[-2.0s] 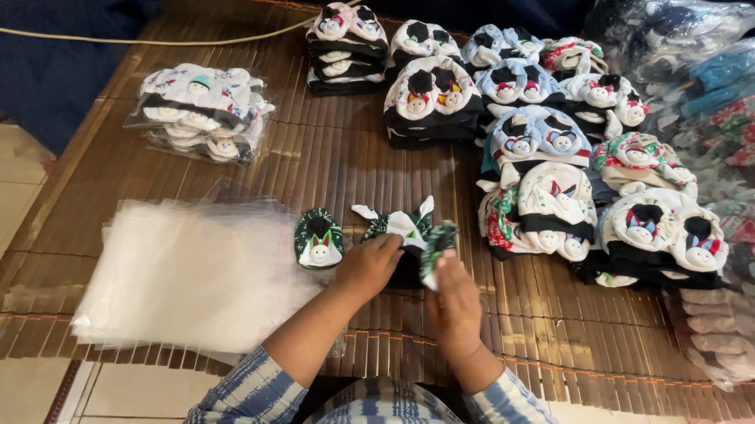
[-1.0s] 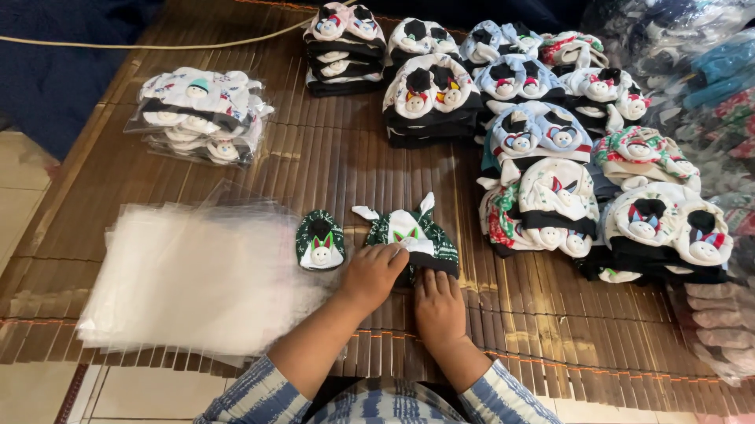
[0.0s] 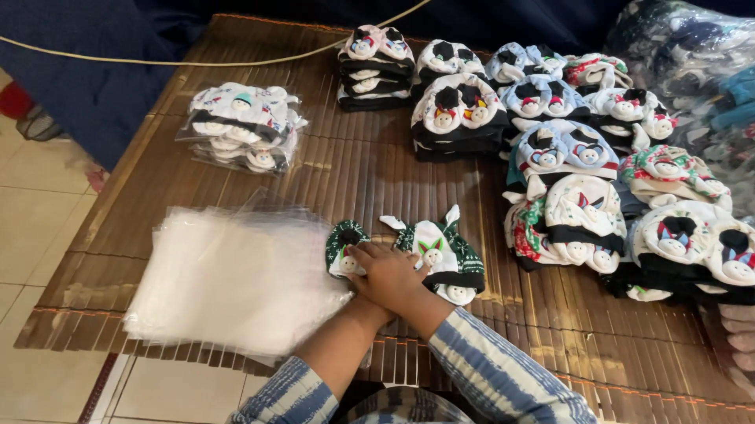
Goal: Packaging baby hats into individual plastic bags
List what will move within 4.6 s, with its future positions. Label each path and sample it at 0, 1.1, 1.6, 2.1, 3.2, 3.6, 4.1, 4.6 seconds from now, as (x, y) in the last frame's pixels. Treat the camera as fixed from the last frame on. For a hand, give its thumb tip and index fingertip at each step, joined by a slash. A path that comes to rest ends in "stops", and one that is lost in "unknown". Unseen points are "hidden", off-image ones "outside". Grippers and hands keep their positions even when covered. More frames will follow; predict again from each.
green and white baby bootie: (346, 249) (473, 262) (421, 271) (416, 286) (413, 283) stops
left hand: (359, 260)/(374, 236) (423, 278)/(425, 268) (405, 263)/(412, 250) (423, 269)/(430, 249) (402, 269)/(407, 263) (389, 278)/(402, 265) (389, 276)/(396, 270) (388, 271)/(392, 273)
right hand: (355, 269)/(354, 242) (482, 265)/(488, 261) (419, 303)/(407, 281) (417, 305)/(412, 281) (406, 292)/(407, 278) (415, 303)/(411, 279) (426, 309)/(414, 289) (466, 300)/(472, 286)

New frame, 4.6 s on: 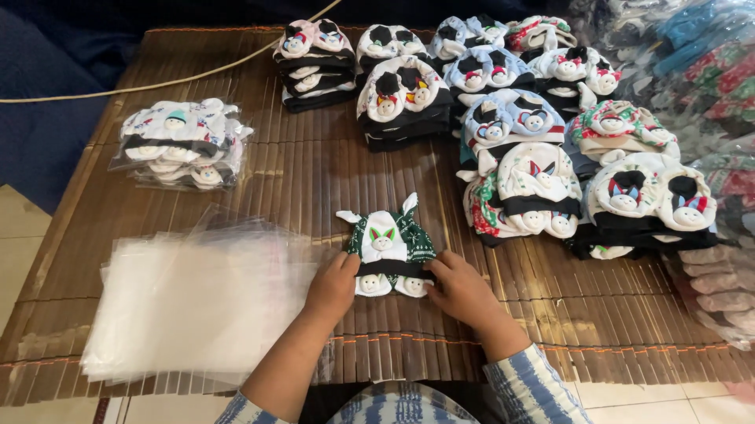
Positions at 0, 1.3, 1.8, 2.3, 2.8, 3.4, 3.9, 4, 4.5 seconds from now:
left hand: (349, 270)/(353, 272) (352, 273)/(360, 270) (366, 285)/(374, 274) (358, 273)/(358, 279) (365, 269)/(368, 268) (363, 271)/(368, 270) (374, 251)/(373, 232) (383, 254)/(384, 226) (386, 261)/(380, 228)
right hand: (429, 286)/(432, 272) (438, 282)/(438, 274) (419, 294)/(415, 276) (419, 287)/(417, 281) (406, 280)/(409, 274) (407, 288)/(414, 285) (381, 287)/(382, 255) (384, 282)/(385, 255) (397, 265)/(397, 236)

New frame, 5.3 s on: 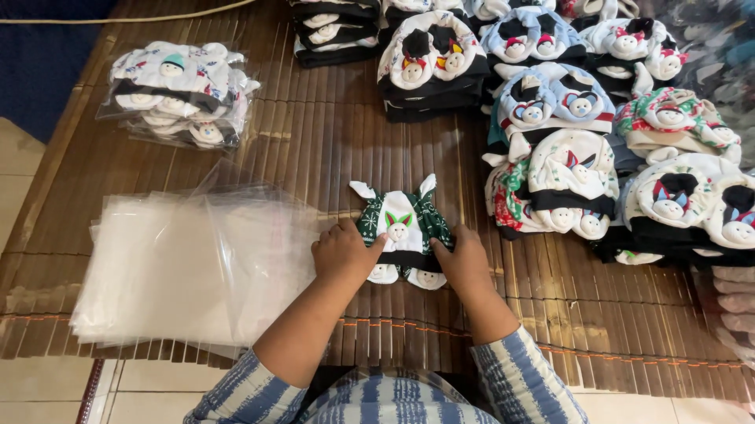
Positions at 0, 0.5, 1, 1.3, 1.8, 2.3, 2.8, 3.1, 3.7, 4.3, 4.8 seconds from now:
green and white baby hat: (400, 233) (400, 232) (404, 212) (402, 211) (393, 217) (397, 224) (421, 224) (437, 224) stops
clear plastic bag: hidden hidden hidden hidden hidden (244, 260) (266, 244) (305, 231) (323, 206) (323, 205) (317, 204)
left hand: (383, 237)/(349, 229) (385, 241)/(357, 216) (399, 241)/(398, 207) (383, 248)/(381, 211) (367, 220)/(371, 200) (362, 218)/(368, 198) (336, 287)/(308, 256) (358, 274)/(343, 242) (368, 271)/(358, 247) (349, 259)/(364, 241) (345, 260)/(348, 249)
right hand: (436, 241)/(451, 237) (424, 244)/(449, 229) (408, 235)/(425, 206) (393, 241)/(410, 208) (409, 254)/(392, 230) (420, 258)/(400, 236) (442, 254)/(431, 227) (457, 250)/(447, 222) (463, 252)/(456, 224) stops

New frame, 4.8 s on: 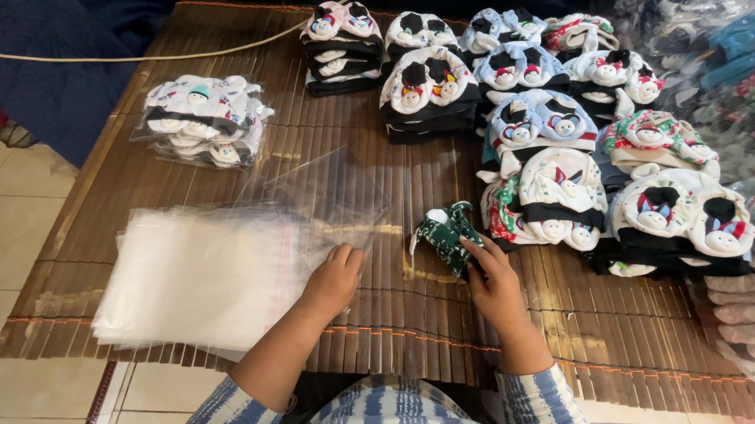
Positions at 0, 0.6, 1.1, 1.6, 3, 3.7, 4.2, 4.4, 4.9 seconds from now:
green and white baby hat: (448, 237) (447, 238) (450, 237) (446, 237) (419, 246) (414, 236) (394, 233) (386, 234) (386, 235)
clear plastic bag: (328, 216) (330, 216) (338, 214) (347, 215) (382, 218) (388, 214) (378, 223) (374, 224) (372, 230)
left hand: (354, 270)/(357, 259) (353, 257)/(359, 252) (346, 274)/(352, 253) (355, 251)/(355, 246) (392, 256)/(408, 240) (426, 268)/(429, 260) (417, 267)/(420, 262) (418, 274)/(423, 268) (397, 268)/(399, 259)
right hand: (468, 265)/(460, 238) (468, 266)/(458, 239) (470, 265)/(460, 238) (472, 275)/(456, 247) (429, 270)/(435, 242) (421, 267)/(448, 255) (410, 273)/(422, 251) (402, 271)/(409, 250) (392, 297)/(395, 278)

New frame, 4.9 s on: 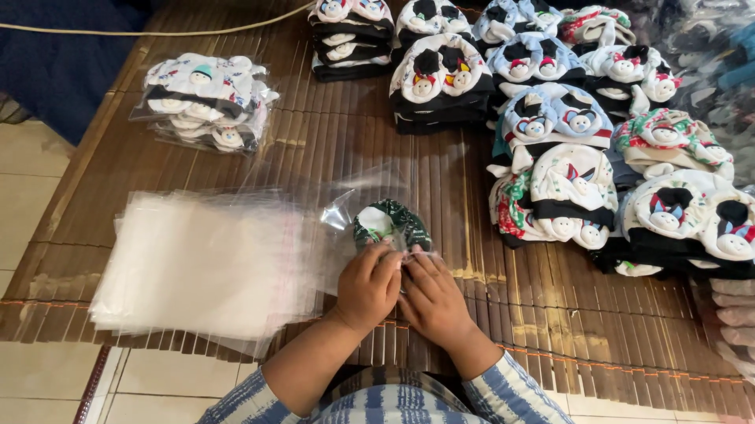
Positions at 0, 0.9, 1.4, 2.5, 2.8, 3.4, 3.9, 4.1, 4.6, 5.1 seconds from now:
green and white baby hat: (390, 230) (383, 221) (380, 218) (369, 204) (368, 204) (369, 206) (376, 207) (387, 211) (407, 196) (405, 198)
green and white baby bootie: hidden hidden hidden hidden (398, 238) (402, 238) (404, 245) (416, 243) (420, 237) (425, 230)
green and white baby bootie: hidden hidden (359, 254) (359, 254) (359, 254) (358, 247) (359, 247) (367, 240) (373, 230) (379, 219)
clear plastic bag: (377, 224) (374, 217) (375, 215) (362, 210) (363, 212) (363, 213) (374, 217) (386, 227) (420, 205) (401, 228)
left hand: (400, 263)/(402, 254) (396, 277)/(401, 248) (362, 269)/(364, 239) (345, 264)/(348, 236) (344, 265)/(345, 236) (336, 280)/(334, 244) (336, 253)/(319, 230) (340, 238)/(324, 223) (348, 175)/(337, 161) (354, 242)/(356, 226)
right hand: (394, 292)/(398, 273) (392, 287)/(383, 254) (384, 281)/(370, 241) (357, 257)/(351, 220) (389, 304)/(381, 285) (422, 225)/(423, 225) (426, 230)/(427, 232) (443, 225)/(446, 224) (502, 176)/(506, 168) (464, 246)/(472, 231)

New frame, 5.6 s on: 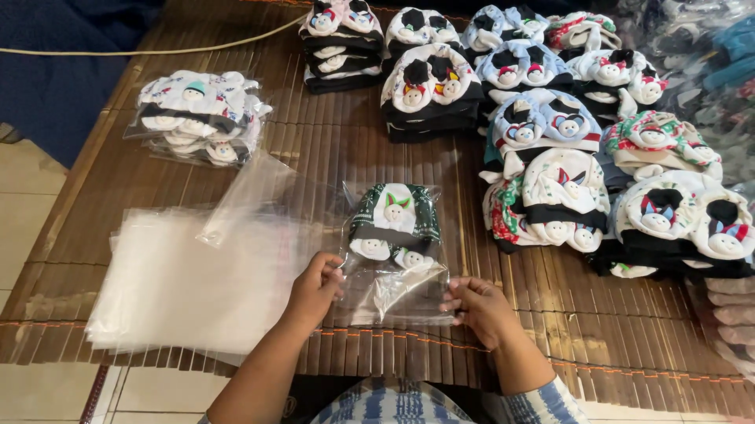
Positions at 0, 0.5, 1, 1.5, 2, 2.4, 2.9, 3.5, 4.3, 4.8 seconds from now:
green and white baby bootie: (370, 247) (369, 248) (370, 256) (370, 254) (371, 257) (380, 258) stops
left hand: (338, 278)/(340, 264) (339, 257)/(335, 249) (339, 257)/(333, 246) (345, 219)/(336, 209) (340, 218)/(334, 206) (389, 213)/(390, 184) (391, 221)/(393, 188) (391, 223)/(393, 191) (389, 223)/(392, 192) (389, 228)/(392, 197)
right hand: (456, 286)/(449, 284) (446, 261)/(445, 266) (450, 265)/(451, 263) (441, 223)/(441, 224) (450, 223)/(450, 224) (411, 209)/(412, 187) (397, 222)/(401, 191) (397, 222)/(400, 194) (395, 221)/(400, 196) (394, 224)/(398, 199)

